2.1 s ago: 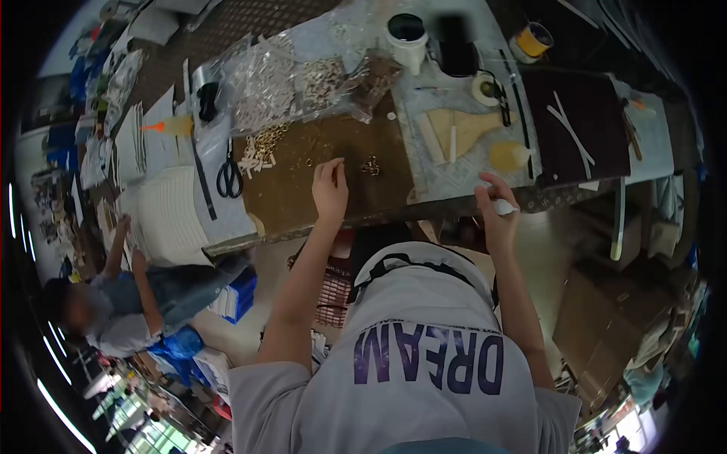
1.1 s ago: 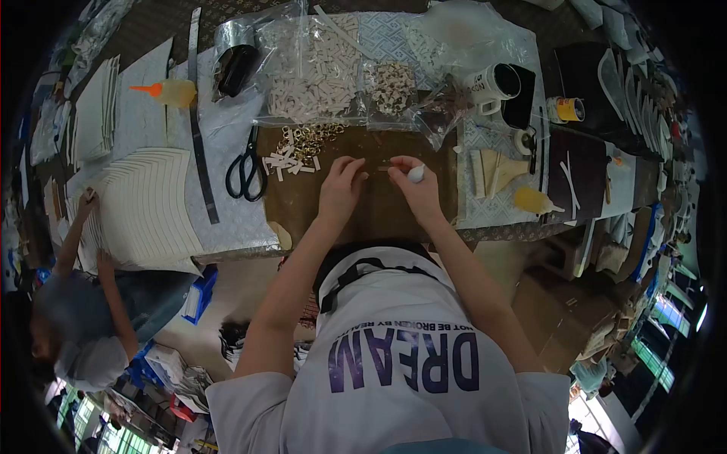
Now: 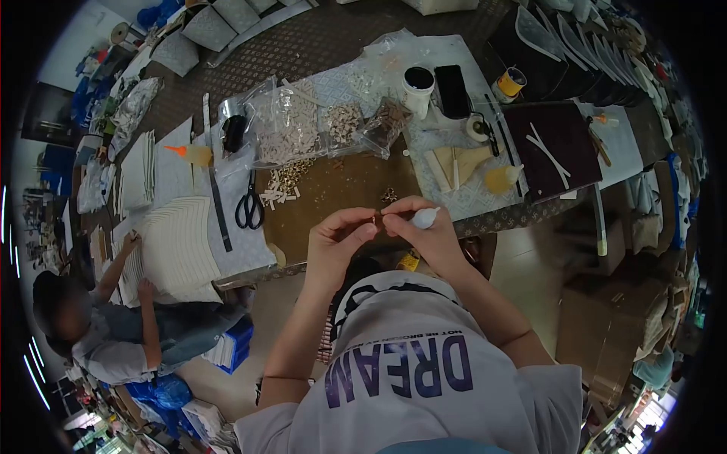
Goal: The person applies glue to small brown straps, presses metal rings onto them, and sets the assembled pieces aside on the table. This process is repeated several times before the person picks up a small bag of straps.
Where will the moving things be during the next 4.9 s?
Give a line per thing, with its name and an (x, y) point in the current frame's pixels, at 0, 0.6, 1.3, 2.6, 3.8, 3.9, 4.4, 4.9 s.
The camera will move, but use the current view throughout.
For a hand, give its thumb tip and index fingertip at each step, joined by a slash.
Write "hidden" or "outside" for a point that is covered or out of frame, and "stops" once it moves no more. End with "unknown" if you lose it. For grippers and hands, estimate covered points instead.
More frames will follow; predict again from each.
small white glue bottle: (424, 218) (469, 254) (462, 246) (458, 263) (492, 260) (492, 260) (493, 257) (497, 251)
gold metal ring: (375, 218) (419, 258) (410, 255) (415, 253) (460, 249) (458, 249) (456, 248) (458, 242)
small brown strap: (379, 219) (423, 258) (415, 255) (420, 253) (465, 250) (463, 250) (461, 248) (462, 242)
left hand: (369, 227)/(371, 211) (410, 262)/(414, 250) (403, 257)/(405, 243) (410, 251)/(412, 242) (456, 243)/(459, 235) (454, 243)/(458, 236) (455, 242)/(454, 234) (454, 241)/(454, 229)
right hand: (390, 220)/(387, 214) (436, 264)/(431, 252) (447, 258)/(454, 237) (467, 274)/(466, 255) (489, 272)/(491, 248) (489, 272)/(491, 248) (487, 270)/(495, 246) (491, 262)/(502, 242)

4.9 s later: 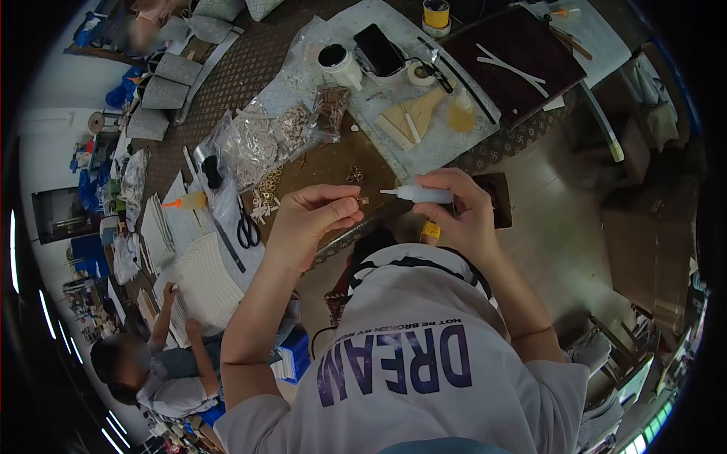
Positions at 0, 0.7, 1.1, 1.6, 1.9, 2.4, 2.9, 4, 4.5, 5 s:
small white glue bottle: (421, 194) (425, 186) (425, 190) (428, 188) (404, 191) (333, 160) (323, 146) (301, 165) (300, 165) (292, 164)
gold metal ring: (359, 201) (358, 207) (357, 214) (344, 219) hidden hidden hidden (219, 249) (257, 231) (291, 215)
small brown strap: (365, 200) (361, 208) (359, 216) (345, 220) hidden hidden hidden (222, 246) (260, 230) (293, 217)
left hand: (349, 201)/(354, 189) (344, 209)/(346, 198) (344, 213)/(346, 202) (334, 221)/(335, 210) (313, 222)/(294, 220) (277, 254)/(269, 264) (248, 266)/(244, 278) (232, 251)/(226, 250) (268, 235)/(264, 234) (267, 195)/(264, 195)
right hand: (419, 209)/(422, 182) (429, 197)/(422, 178) (430, 201)/(423, 181) (420, 204)/(419, 179) (391, 200)/(397, 184) (318, 168)/(319, 164) (320, 146)/(313, 143) (297, 167)/(295, 162) (302, 166)/(298, 161) (277, 175)/(278, 171)

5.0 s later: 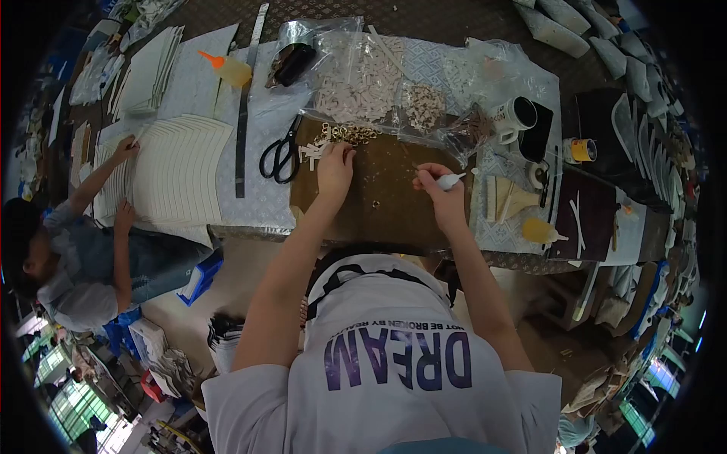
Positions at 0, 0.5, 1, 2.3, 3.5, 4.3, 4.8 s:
small white glue bottle: (448, 182) (465, 203) (474, 225) (554, 342) (574, 346) (571, 344) (555, 312)
gold metal ring: hidden hidden (398, 208) (523, 303) (531, 312) (526, 309) hidden
small brown strap: (415, 168) (443, 196) (459, 273) (582, 379) (590, 387) (587, 382) hidden
left hand: (354, 154)/(349, 149) (343, 149)/(342, 146) (399, 221)/(409, 206) (544, 327)/(546, 316) (552, 338)/(554, 325) (548, 334)/(547, 323) (515, 309)/(508, 299)
right hand: (422, 174)/(422, 167) (436, 193)/(432, 185) (439, 224)/(429, 213) (546, 350)/(555, 339) (572, 353)/(577, 338) (572, 350)/(574, 332) (549, 299)/(551, 295)

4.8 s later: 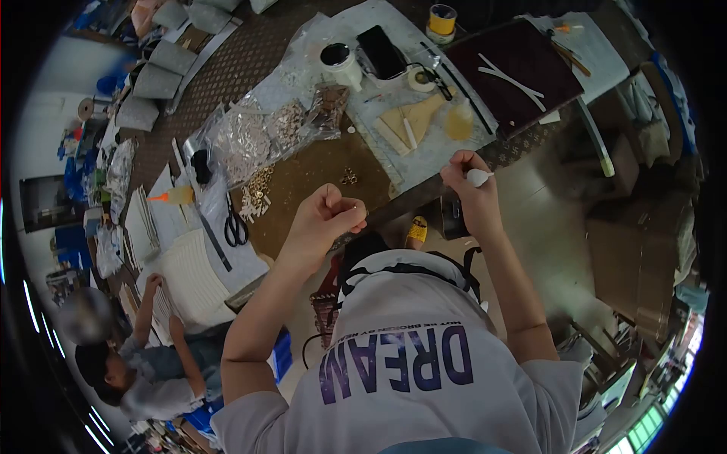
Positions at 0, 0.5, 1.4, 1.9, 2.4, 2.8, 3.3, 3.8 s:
small white glue bottle: (477, 177) (311, 160) (295, 157) (297, 166) (308, 170) (383, 194) (472, 238) (504, 239)
gold metal ring: hidden hidden hidden hidden (259, 193) (329, 213) (421, 226) (459, 228)
small brown strap: hidden hidden hidden (275, 177) (272, 186) (334, 211) (425, 227) (464, 226)
left hand: (359, 212)/(333, 209) (279, 234)/(271, 245) (281, 204)/(280, 201) (266, 189)/(262, 188) (252, 196)/(257, 186) (315, 216)/(324, 200) (413, 232)/(417, 217) (451, 234)/(453, 218)
right hand: (447, 170)/(451, 164) (296, 164)/(299, 160) (281, 162)/(286, 162) (279, 177)/(281, 173) (280, 182)/(281, 177) (343, 207)/(341, 201) (433, 234)/(431, 223) (470, 234)/(476, 218)

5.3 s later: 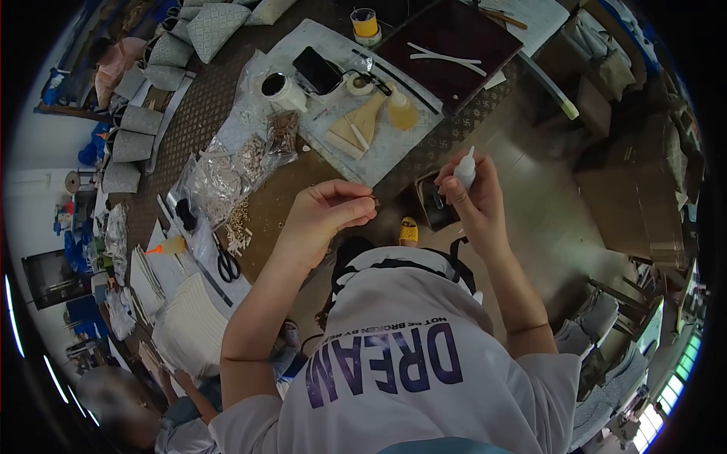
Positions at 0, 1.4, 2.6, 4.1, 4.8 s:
small white glue bottle: (465, 173) (333, 175) (400, 212) (295, 264) (264, 259)
left hand: (366, 204)/(366, 191) (278, 236)/(275, 240) (274, 194)/(274, 187) (266, 192)/(264, 189) (241, 254)/(239, 252)
right hand: (447, 180)/(452, 161) (310, 176)/(312, 176) (378, 195)/(377, 196) (275, 253)/(278, 248) (242, 257)/(247, 249)

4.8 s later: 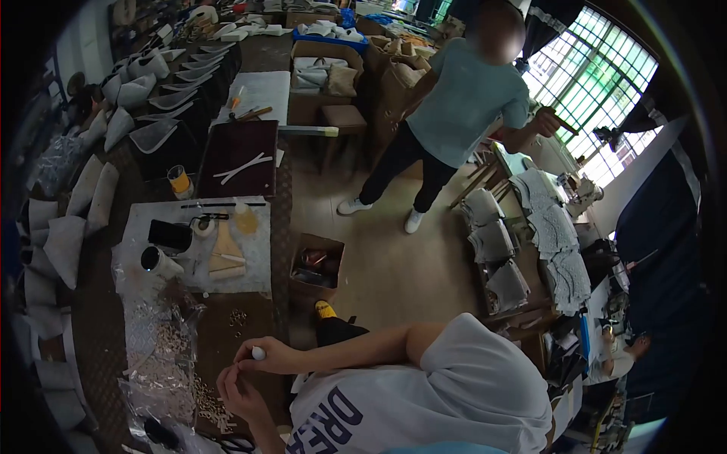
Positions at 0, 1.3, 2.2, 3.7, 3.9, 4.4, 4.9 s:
small white glue bottle: (258, 353) (244, 365) (201, 404) (212, 396) stops
gold metal ring: hidden hidden (202, 435) (204, 420) stops
small brown strap: hidden hidden (201, 430) (203, 416) stops
left hand: (238, 373)/(235, 368) (209, 389)/(207, 389) (202, 443)/(193, 432) (197, 426)/(197, 416) (200, 425)/(199, 415) stops
right hand: (242, 367)/(239, 361) (228, 379)/(224, 374) (201, 426)/(197, 423) (222, 399)/(200, 393) stops

